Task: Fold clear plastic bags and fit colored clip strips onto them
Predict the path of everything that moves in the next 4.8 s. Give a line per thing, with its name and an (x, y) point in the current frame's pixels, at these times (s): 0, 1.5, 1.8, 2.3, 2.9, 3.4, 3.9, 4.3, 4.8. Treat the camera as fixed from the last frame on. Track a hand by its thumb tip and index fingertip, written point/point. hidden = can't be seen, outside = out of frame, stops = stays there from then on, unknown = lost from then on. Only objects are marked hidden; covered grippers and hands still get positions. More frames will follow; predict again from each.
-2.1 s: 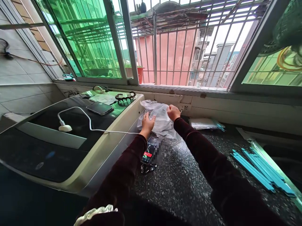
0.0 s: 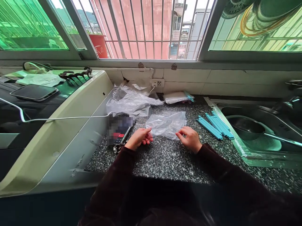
clear plastic zip bag: (166, 124) (171, 139) (170, 139) (166, 140) (164, 144) (163, 138) (173, 144) (174, 155) (165, 143)
left hand: (154, 126)/(151, 136) (150, 138)/(143, 147) (151, 122)/(151, 122) (156, 124)/(155, 122) (159, 119)/(158, 122) (151, 116)/(150, 120) (160, 122)/(156, 125) (165, 127)/(165, 125) (155, 119)/(153, 122)
right hand: (176, 132)/(179, 137) (191, 128)/(189, 124) (187, 124)/(185, 123) (181, 122)/(180, 123) (182, 124)/(181, 126) (184, 128)/(187, 131) (189, 124)/(190, 122) (184, 125)/(182, 119) (182, 130)/(184, 133)

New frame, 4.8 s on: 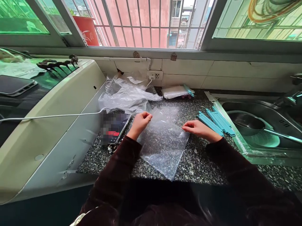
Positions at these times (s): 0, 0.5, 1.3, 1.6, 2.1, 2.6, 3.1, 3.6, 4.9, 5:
clear plastic zip bag: (163, 142) (164, 141) (171, 154) (175, 157) (180, 163) (170, 162) (166, 160) (168, 159) (170, 156) (170, 156)
left hand: (153, 116)/(151, 119) (153, 116)/(152, 118) (162, 121)/(160, 125) (166, 125)/(164, 129) (172, 133)/(168, 135) (164, 132)/(162, 135) (163, 131)/(162, 134) stops

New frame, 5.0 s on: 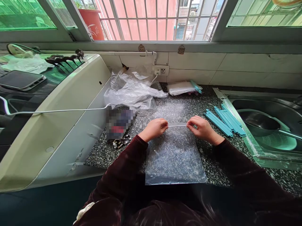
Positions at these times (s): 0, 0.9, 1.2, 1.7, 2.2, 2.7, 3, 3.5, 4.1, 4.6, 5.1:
clear plastic zip bag: (174, 154) (175, 153) (175, 154) (177, 151) (178, 151) (179, 154) (180, 154) (182, 155) (179, 159) (184, 153) (185, 149)
right hand: (187, 124)/(189, 128) (188, 124)/(189, 127) (186, 126)/(188, 128) (187, 124)/(188, 127) (188, 124)/(188, 126) (186, 125)/(187, 127) (186, 125)/(187, 127) (186, 124)/(188, 127) (183, 129)/(186, 131) (185, 124)/(187, 127) (187, 122)/(188, 124)

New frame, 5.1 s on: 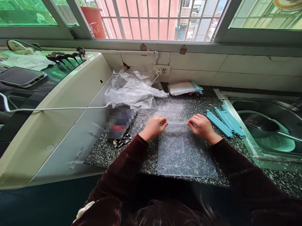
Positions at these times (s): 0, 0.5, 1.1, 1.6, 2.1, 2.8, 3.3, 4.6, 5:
clear plastic zip bag: (185, 149) (183, 153) (183, 153) (186, 152) (185, 151) (186, 153) (187, 152) (189, 154) (188, 154)
right hand: (187, 122)/(188, 125) (185, 126)/(186, 128) (185, 126)/(186, 128) (186, 124)/(187, 126) (186, 124)/(186, 127) (185, 125)/(185, 128) (185, 124)/(186, 127) (183, 126)/(183, 128) (183, 126)/(183, 128)

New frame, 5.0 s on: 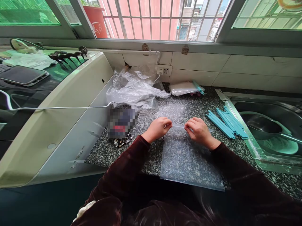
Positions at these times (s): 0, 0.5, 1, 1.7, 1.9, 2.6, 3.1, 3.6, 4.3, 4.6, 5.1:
clear plastic zip bag: (190, 155) (191, 155) (193, 157) (192, 154) (188, 152) (186, 151) (181, 146) (182, 148) (183, 149) (182, 150) (183, 112)
left hand: (171, 125)/(171, 127) (171, 125)/(171, 127) (173, 127)/(172, 129) (171, 125)/(171, 127) (168, 123)/(168, 125) (166, 122)/(164, 126) (163, 120)/(164, 121) (167, 122)/(166, 125) (168, 125)/(168, 123) (169, 123)/(169, 126) (159, 108)/(158, 111)
right hand: (185, 126)/(185, 129) (184, 126)/(185, 128) (183, 127)/(183, 129) (184, 126)/(185, 127) (189, 125)/(191, 126) (189, 123)/(190, 126) (191, 122)/(192, 125) (190, 123)/(190, 125) (190, 122)/(190, 124) (190, 122)/(190, 122) (210, 109)/(206, 109)

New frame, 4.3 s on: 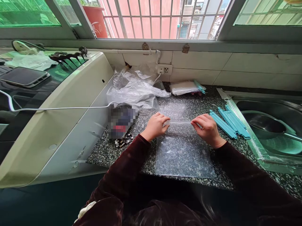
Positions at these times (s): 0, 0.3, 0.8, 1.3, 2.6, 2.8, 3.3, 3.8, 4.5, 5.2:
clear plastic zip bag: (184, 149) (183, 150) (184, 112) (183, 116) (182, 115) (182, 120) (180, 123) (180, 125) (176, 136) (181, 152)
left hand: (169, 124)/(169, 123) (170, 123)/(169, 126) (159, 108)/(158, 111) (161, 111)/(163, 112) (161, 113)/(161, 109) (160, 111)/(161, 111) (158, 109)/(158, 109) (159, 111)/(159, 111) (162, 116)/(164, 116) (170, 123)/(173, 123)
right hand: (191, 122)/(191, 124) (191, 122)/(191, 122) (212, 108)/(207, 109) (198, 116)/(198, 118) (207, 110)/(207, 114) (209, 111)/(208, 114) (208, 113)/(208, 115) (203, 115)/(205, 110) (192, 131)/(193, 134) (182, 137)/(185, 140)

